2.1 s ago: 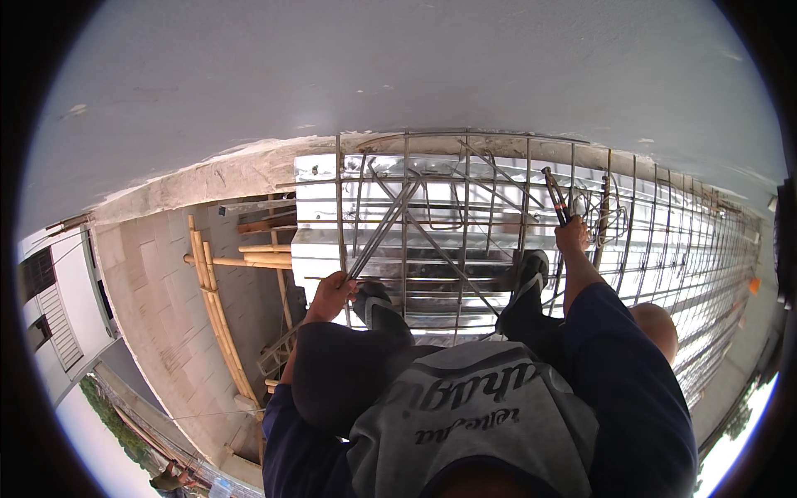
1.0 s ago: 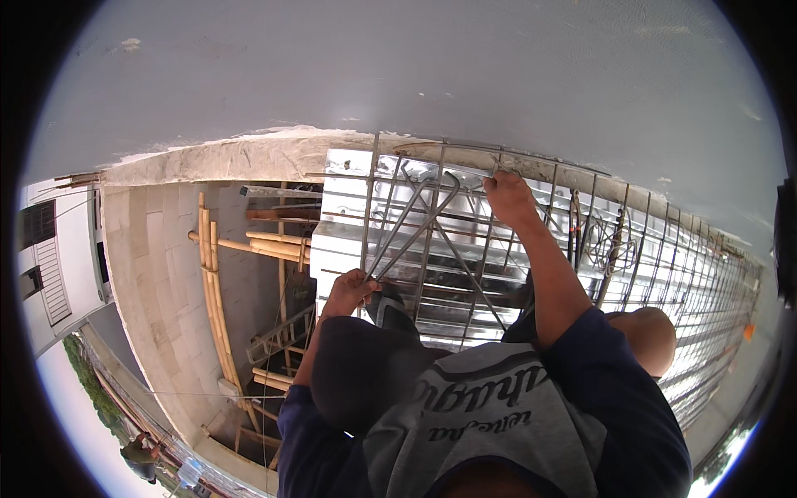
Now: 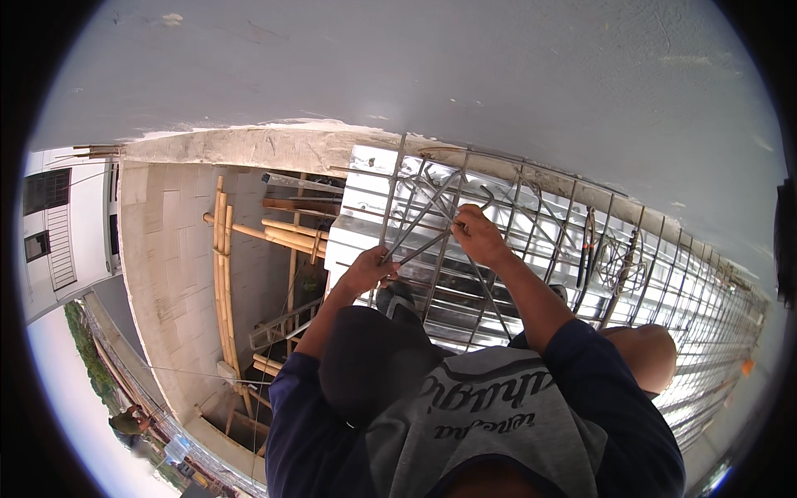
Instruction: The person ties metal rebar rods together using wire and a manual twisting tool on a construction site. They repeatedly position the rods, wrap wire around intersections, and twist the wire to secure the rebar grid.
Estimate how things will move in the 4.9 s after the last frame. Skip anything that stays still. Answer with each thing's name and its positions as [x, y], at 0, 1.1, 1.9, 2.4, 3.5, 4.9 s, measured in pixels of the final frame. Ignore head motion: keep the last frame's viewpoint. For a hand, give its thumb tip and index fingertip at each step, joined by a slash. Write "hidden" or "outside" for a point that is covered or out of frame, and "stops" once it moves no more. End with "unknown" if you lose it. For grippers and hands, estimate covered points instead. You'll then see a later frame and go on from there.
hooked rebar rod: [421, 249] [431, 249] [434, 248] [423, 251] [425, 274] [468, 255]
left hand: [398, 265]/[392, 264] [410, 238]/[406, 239] [408, 237]/[401, 236] [375, 270]/[367, 260] [389, 236]/[384, 233] [483, 255]/[480, 248]
right hand: [454, 229]/[457, 225] [489, 229]/[491, 230] [492, 238]/[495, 238] [489, 235]/[491, 236] [466, 248]/[471, 244] [481, 241]/[486, 242]

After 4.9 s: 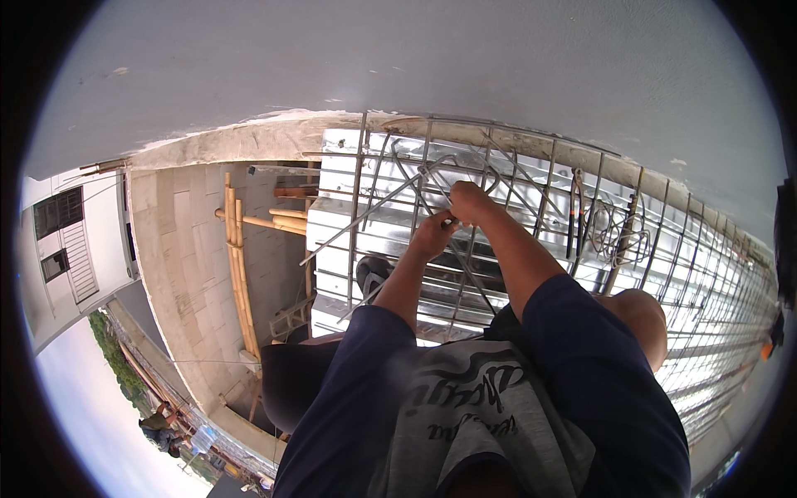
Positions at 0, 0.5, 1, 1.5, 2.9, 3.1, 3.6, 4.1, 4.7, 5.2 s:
hooked rebar rod: [442, 228] [449, 228] [455, 226] [464, 218] [479, 218] [478, 220] [471, 220] stops
piece of thin tie wire: hidden hidden hidden hidden hidden [607, 252] [491, 219] [483, 221] [479, 219] [523, 207]
left hand: [457, 227]/[455, 219] [462, 225]/[457, 232] [462, 223]/[455, 235] [470, 220]/[467, 224] [481, 218]/[477, 228] [481, 220]/[476, 229] [480, 219]/[476, 227] stops
right hand: [454, 212]/[461, 212] [457, 202]/[464, 201] [484, 153]/[490, 152] [490, 120]/[491, 127] unknown

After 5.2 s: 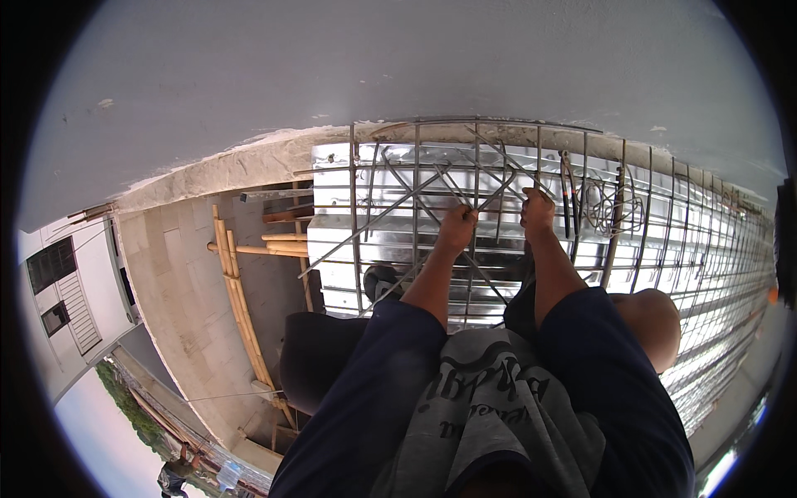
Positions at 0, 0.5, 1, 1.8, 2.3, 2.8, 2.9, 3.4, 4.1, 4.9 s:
hooked rebar rod: [371, 222] [371, 222] [371, 222] [344, 220] [375, 219] [362, 230] [361, 230] [364, 193] [475, 140] [480, 138]
hooked rebar rod: [468, 217] [468, 215] [460, 219] [435, 200] [387, 228] [376, 270] [373, 272] [371, 262] [343, 251] [343, 251]
rectangular rebar stirrup: [445, 195] [445, 195] [445, 195] [445, 195] [445, 195] [445, 195] [445, 195] [445, 195] [478, 185] [390, 158]
piece of thin tie wire: [518, 195] [520, 174] [475, 207] [482, 188] [490, 179] hidden hidden hidden hidden hidden
left hand: [475, 213]/[472, 218] [479, 212]/[474, 216] [471, 220]/[472, 217] [414, 206]/[410, 205] [380, 249]/[381, 248] [411, 265]/[412, 261] [408, 270]/[409, 266] [421, 258]/[422, 254] [501, 241]/[495, 237] [399, 171]/[397, 173]
right hand: [525, 191]/[521, 190] [518, 169]/[523, 181] [469, 207]/[481, 199] [483, 186]/[491, 189] [497, 183]/[502, 186] [432, 195]/[431, 189] [432, 197]/[431, 192] [476, 208]/[481, 202] [557, 170]/[559, 170] [564, 170]/[574, 173]

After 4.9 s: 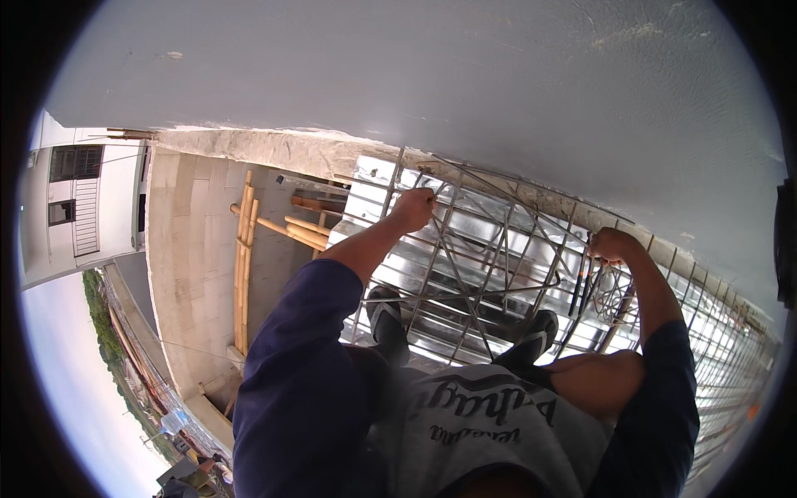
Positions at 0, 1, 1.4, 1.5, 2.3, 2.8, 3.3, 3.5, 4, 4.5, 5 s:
hooked rebar rod: [519, 199] [488, 186] stops
rectangular rebar stirrup: [430, 189] [394, 165] [392, 165] [391, 168] [387, 168] [388, 167] [391, 159] [397, 158] stops
left hand: [434, 205]/[432, 207] [363, 162]/[365, 164] [359, 166]/[360, 168] [360, 167]/[360, 168] [402, 185]/[403, 172] [401, 184]/[405, 171] [408, 181]/[406, 168] [416, 180]/[413, 173] [416, 179]/[417, 176] [417, 179]/[417, 177] [408, 180]/[411, 177]
right hand: [588, 252]/[596, 257] [410, 172]/[413, 180] [412, 177]/[418, 181] [410, 178]/[415, 183] [407, 177]/[410, 182] [423, 169]/[417, 182] [457, 187]/[452, 194] [461, 209]/[460, 209] [451, 227]/[450, 224] [460, 221]/[459, 219] [455, 246]/[465, 243]

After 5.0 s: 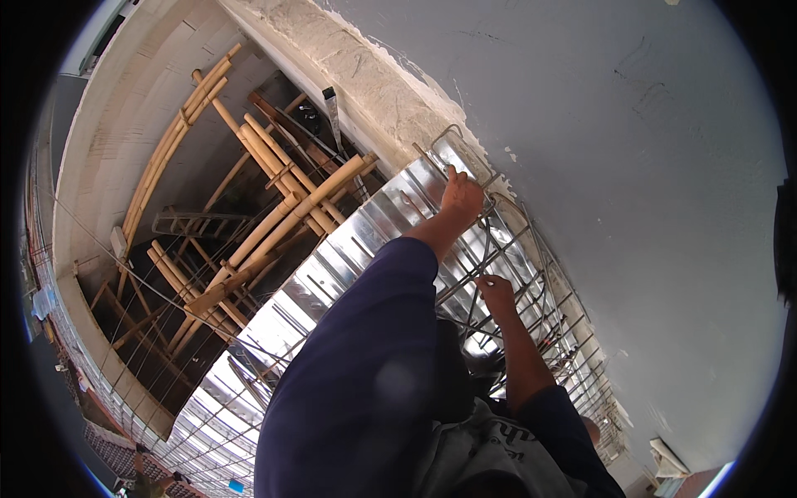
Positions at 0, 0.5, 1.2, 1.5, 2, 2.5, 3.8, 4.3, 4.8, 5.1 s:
hooked rebar rod: [467, 326] [467, 326] [473, 325] [455, 321] [532, 352] [656, 299] [597, 223] [591, 222] [575, 225] [587, 218]
rectangular rebar stirrup: [458, 156] [444, 153] [432, 156] [420, 153] [360, 124] [411, 135] [449, 156] [444, 157] stops
left hand: [471, 197]/[470, 193] [455, 192]/[453, 192] [442, 193]/[443, 193] [434, 186]/[438, 182] [393, 146]/[393, 143] [436, 169]/[432, 170] [458, 195]/[457, 195] stops
right hand: [477, 281]/[482, 280] [482, 274]/[483, 277] [477, 314]/[480, 312] [467, 333]/[468, 330] [497, 334]/[495, 329] [542, 236]/[542, 232] [513, 196]/[512, 195] stops

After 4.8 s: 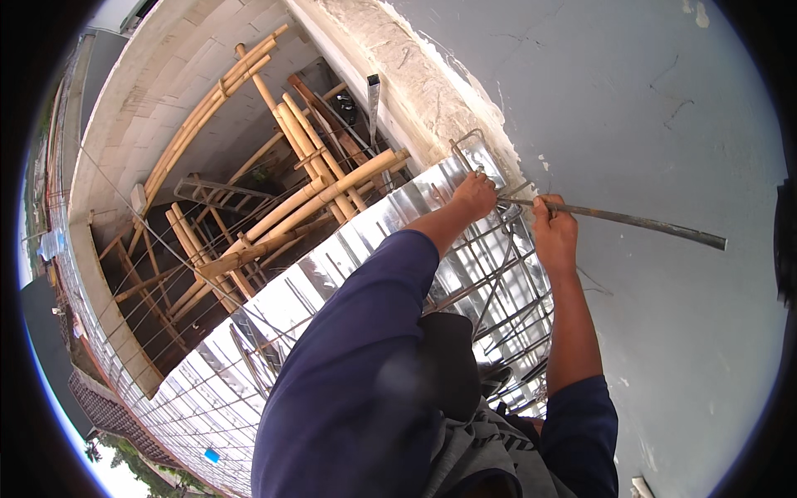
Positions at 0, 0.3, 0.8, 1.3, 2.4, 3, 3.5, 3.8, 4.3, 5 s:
hooked rebar rod: [604, 215] [608, 218] [607, 225] [607, 223] [606, 221] [614, 207] [603, 198] [599, 239] [608, 217] [608, 213]
rectangular rebar stirrup: [479, 159] [474, 162] [479, 158] [480, 160] [476, 156] [474, 156] [470, 157] [469, 157] [462, 146] [476, 158]
left hand: [488, 201]/[485, 199] [483, 201]/[482, 200] [486, 199]/[486, 197] [488, 201]/[486, 201] [480, 197]/[478, 198] [478, 191]/[479, 193] [478, 189]/[479, 190] [478, 190]/[479, 192] [473, 182]/[478, 181] [480, 198]/[478, 199]

